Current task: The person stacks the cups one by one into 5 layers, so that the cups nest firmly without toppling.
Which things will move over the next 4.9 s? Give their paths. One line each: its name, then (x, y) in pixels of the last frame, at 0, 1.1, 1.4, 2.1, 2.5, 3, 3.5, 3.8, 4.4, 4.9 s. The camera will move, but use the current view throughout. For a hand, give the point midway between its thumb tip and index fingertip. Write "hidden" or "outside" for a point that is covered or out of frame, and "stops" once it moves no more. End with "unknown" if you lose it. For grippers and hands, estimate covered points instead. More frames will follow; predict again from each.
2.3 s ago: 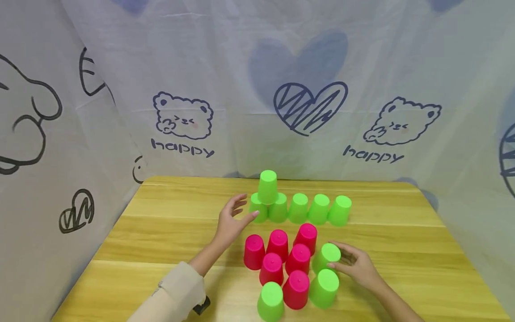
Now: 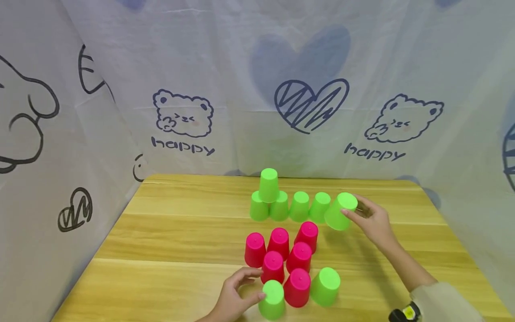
green plastic cup: (342, 210) (339, 192) stops
green plastic cup: (272, 300) (272, 300) (273, 300) (261, 296) (251, 288) (247, 280) (244, 269) (244, 261) (248, 245) (251, 229)
left hand: (262, 274) (271, 287) (272, 289) (261, 286) (251, 279) (246, 272) (242, 262) (242, 255) (246, 239) (249, 225)
right hand: (339, 200) (336, 180) (337, 180) (342, 181) (355, 180) (352, 196) (342, 218) (336, 231) (329, 258) (324, 273)

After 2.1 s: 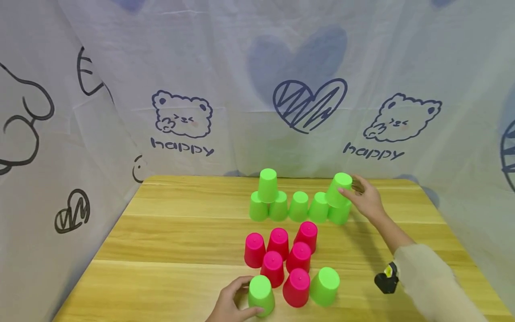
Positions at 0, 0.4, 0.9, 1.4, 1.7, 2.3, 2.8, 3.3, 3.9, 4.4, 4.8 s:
green plastic cup: (261, 295) (251, 288) (246, 279) (243, 268) (244, 260) (248, 245) (250, 229) (260, 219) (271, 208) (278, 203) (282, 196)
green plastic cup: (325, 286) (325, 286) (325, 286) (325, 286) (325, 286) (325, 286) (325, 286) (325, 286) (331, 276) (337, 260) (337, 244)
left hand: (260, 285) (250, 279) (245, 272) (241, 261) (241, 254) (245, 239) (248, 224) (257, 215) (267, 205) (275, 199) (278, 193)
right hand: (341, 180) (353, 180) (351, 196) (341, 217) (334, 230) (328, 258) (323, 272) (320, 274) (327, 266) (333, 249) (334, 235)

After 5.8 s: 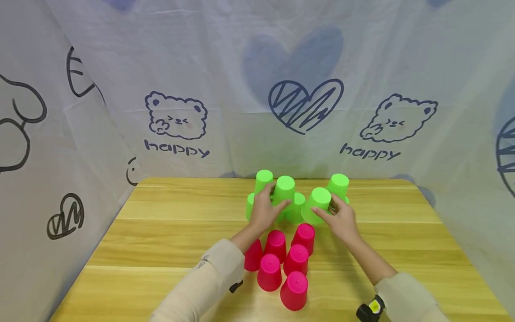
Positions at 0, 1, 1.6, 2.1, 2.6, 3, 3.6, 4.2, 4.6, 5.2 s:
green plastic cup: (316, 206) (312, 192) (312, 189) stops
left hand: (281, 190) (286, 189) (283, 189) (283, 198) (281, 201) (280, 201) (281, 208) (266, 218) (260, 227) (257, 234)
right hand: (312, 198) (309, 187) (311, 183) (310, 182) (310, 181) (312, 182) (312, 194) (304, 214) (304, 220) (303, 227)

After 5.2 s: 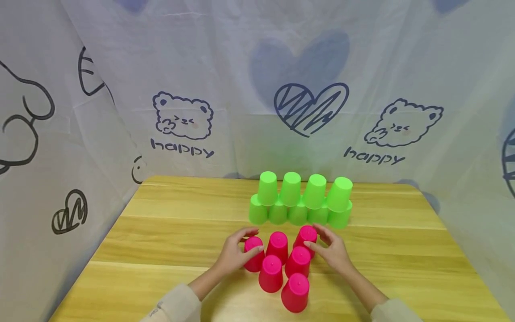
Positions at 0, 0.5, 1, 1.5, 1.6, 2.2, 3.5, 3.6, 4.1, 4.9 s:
pink plastic cup: (254, 254) (253, 254) (254, 254) (254, 254) (254, 254) (251, 243) (259, 214) (260, 209) (264, 189) (275, 169)
pink plastic cup: (306, 239) (306, 240) (306, 239) (306, 238) (306, 238) (308, 233) (312, 218) (313, 214) (311, 200) (311, 170)
left hand: (260, 234) (257, 239) (256, 245) (254, 248) (254, 249) (251, 238) (258, 211) (259, 206) (262, 187) (273, 168)
right hand: (305, 229) (304, 233) (303, 234) (304, 236) (304, 236) (304, 230) (308, 213) (309, 211) (307, 198) (306, 169)

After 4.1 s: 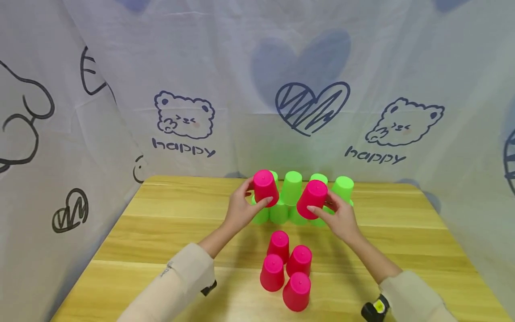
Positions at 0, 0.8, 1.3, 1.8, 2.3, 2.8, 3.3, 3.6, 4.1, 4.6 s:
pink plastic cup: (266, 188) (277, 168) (281, 164) stops
pink plastic cup: (312, 199) (312, 169) stops
left hand: (263, 186) (275, 167) (279, 163) (280, 161) (281, 162) (277, 162) (262, 166) (258, 170) (262, 186) (268, 211)
right hand: (309, 197) (308, 168) (307, 163) (308, 162) (307, 163) (311, 162) (319, 178) (318, 189) (312, 212) (303, 232)

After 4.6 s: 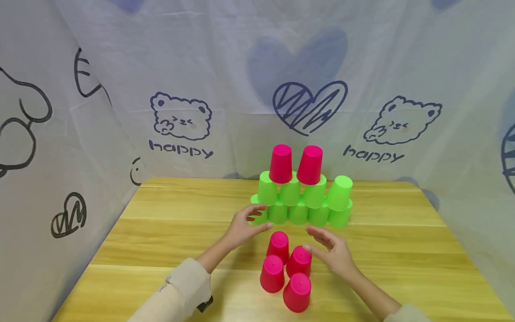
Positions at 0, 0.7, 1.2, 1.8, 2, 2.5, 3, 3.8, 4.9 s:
pink plastic cup: (278, 245) (278, 245) (279, 245) (279, 245) (279, 245) (278, 245) (275, 241) (271, 231) (277, 215)
pink plastic cup: (299, 260) (299, 260) (299, 261) (299, 260) (302, 259) (308, 256) (314, 248) (331, 220) (338, 169)
left hand: (267, 212) (273, 232) (276, 236) (277, 239) (276, 240) (276, 241) (273, 236) (268, 225) (274, 211)
right hand: (303, 232) (301, 251) (300, 256) (298, 257) (300, 255) (305, 251) (312, 242) (327, 218) (333, 168)

